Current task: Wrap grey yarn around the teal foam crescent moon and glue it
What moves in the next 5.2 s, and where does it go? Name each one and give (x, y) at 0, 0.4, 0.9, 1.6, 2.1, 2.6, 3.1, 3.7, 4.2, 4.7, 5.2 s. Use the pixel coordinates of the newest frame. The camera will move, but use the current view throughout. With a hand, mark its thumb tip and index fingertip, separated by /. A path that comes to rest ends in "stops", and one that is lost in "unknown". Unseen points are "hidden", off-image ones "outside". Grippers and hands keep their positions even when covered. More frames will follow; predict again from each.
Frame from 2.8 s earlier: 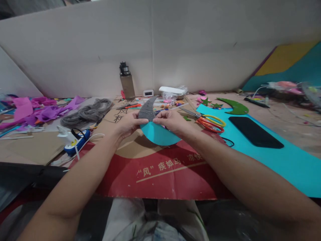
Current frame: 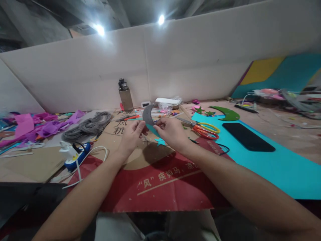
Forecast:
teal foam crescent moon with grey yarn wrapping: (149, 125) (144, 119) (129, 112) (128, 113) (150, 128) (156, 133) (157, 135) (156, 127) (123, 109) (123, 107) (134, 113)
grey yarn strand: (146, 139) (146, 139) (135, 135) (145, 142) (141, 137) (141, 137) (141, 137) (141, 137) (149, 142) (136, 137) (136, 137)
right hand: (155, 127)/(156, 128) (148, 131)/(147, 128) (141, 152)/(135, 143) (148, 144)/(141, 143) (152, 121)/(153, 122) (153, 122)/(157, 126) (153, 123)/(155, 126) (151, 125)/(151, 120) (148, 139)/(149, 145) (163, 118)/(165, 124) (165, 125)/(167, 122)

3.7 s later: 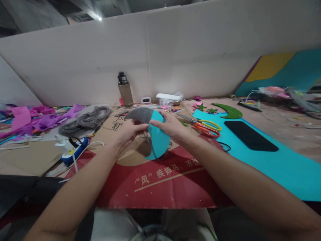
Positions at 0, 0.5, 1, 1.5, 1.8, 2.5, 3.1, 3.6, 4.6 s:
teal foam crescent moon with grey yarn wrapping: (155, 123) (121, 103) (121, 102) (133, 108) (132, 109) (134, 109) stops
blue hot glue gun: (158, 121) (158, 121) (158, 121) (160, 115) (159, 114) (152, 109) stops
grey yarn strand: (148, 139) (148, 139) (134, 133) stops
left hand: (150, 126)/(148, 121) (121, 108)/(117, 108) (120, 108)/(116, 107) (130, 113)/(127, 111) (130, 114)/(127, 112) (130, 115)/(128, 113) (132, 114)/(128, 115) stops
right hand: (150, 121)/(151, 116) (147, 136)/(148, 141) (163, 114)/(165, 120) (165, 122)/(167, 118) unknown

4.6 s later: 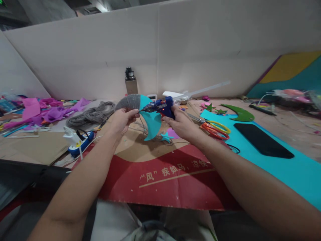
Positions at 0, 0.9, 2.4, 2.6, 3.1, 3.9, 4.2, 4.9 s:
teal foam crescent moon with grey yarn wrapping: (143, 104) (143, 105) (144, 110) (145, 110) (145, 110) (146, 111) (147, 111) (144, 109)
blue hot glue gun: (163, 106) (164, 105) (167, 102) (168, 101) (169, 100) (171, 98) (172, 97) (168, 109)
right hand: (163, 116)/(161, 108) (163, 116)/(161, 106) (166, 113)/(164, 105) (166, 113)/(165, 104) (168, 112)/(167, 103) (169, 110)/(169, 104) (171, 109)/(170, 103) (168, 112)/(169, 113)

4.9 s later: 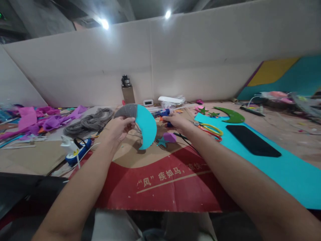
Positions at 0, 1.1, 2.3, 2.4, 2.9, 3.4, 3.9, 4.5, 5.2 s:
teal foam crescent moon with grey yarn wrapping: (141, 116) (140, 119) (145, 127) (146, 128) (152, 133) (153, 134) (152, 136) (150, 137) (151, 134)
blue hot glue gun: (164, 114) (161, 126) (161, 126) (161, 126) (161, 126) (161, 126) (161, 126) hidden hidden
grey yarn strand: hidden (158, 107) (146, 131) (146, 130) (159, 119) (160, 119) (157, 122) (156, 124) (159, 125)
left hand: (136, 119)/(134, 118) (133, 120)/(132, 118) (142, 127)/(138, 128) (143, 128)/(139, 128) (147, 131)/(145, 131) (148, 134)/(147, 132) (147, 137)/(152, 129) (144, 137)/(149, 129) (147, 132)/(150, 126)
right hand: (164, 117)/(165, 118) (168, 100)/(165, 107) (150, 132)/(151, 134) (150, 130)/(151, 131) (160, 117)/(162, 118) (160, 118)/(162, 119) (158, 120)/(160, 122) (156, 125)/(154, 124) (157, 124)/(163, 126)

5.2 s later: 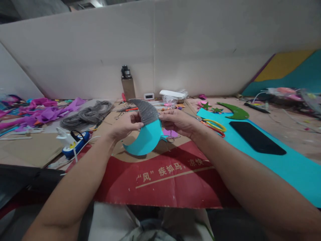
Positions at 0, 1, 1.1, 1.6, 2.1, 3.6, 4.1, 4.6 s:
teal foam crescent moon with grey yarn wrapping: (150, 128) (150, 128) (150, 128) (148, 131) (148, 131) (148, 127) (141, 125) (141, 125)
grey yarn strand: (160, 119) (159, 119) (158, 119) (156, 120) (157, 119) (156, 119) (153, 116) (153, 118)
left hand: (147, 126)/(150, 120) (150, 123)/(147, 125) (149, 125)/(148, 124) (145, 128)/(148, 126) (146, 127)/(147, 126) (147, 122)/(148, 122) (144, 122)/(145, 116) (143, 123)/(144, 116)
right hand: (158, 118)/(164, 120) (156, 117)/(164, 121) (156, 118)/(163, 121) (156, 121)/(160, 125) (155, 120)/(156, 124) (153, 118)/(160, 123) (154, 113)/(152, 119) (153, 118)/(155, 121)

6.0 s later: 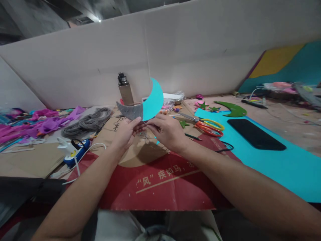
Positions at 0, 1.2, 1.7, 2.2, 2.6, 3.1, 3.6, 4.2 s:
teal foam crescent moon with grey yarn wrapping: (147, 109) (153, 109) (127, 100) (133, 102) stops
blue hot glue gun: hidden hidden (158, 121) (160, 114) (176, 92) (153, 106) (153, 109) (152, 110)
left hand: (142, 118)/(144, 117) (145, 122)/(143, 119) (125, 112)/(123, 113) (128, 114)/(127, 116) stops
right hand: (149, 125)/(147, 126) (152, 115)/(157, 123) (164, 116)/(168, 123) (165, 119)/(166, 119) (176, 99)/(177, 101) (155, 119)/(155, 111) (155, 120)/(153, 105) (154, 122)/(153, 106)

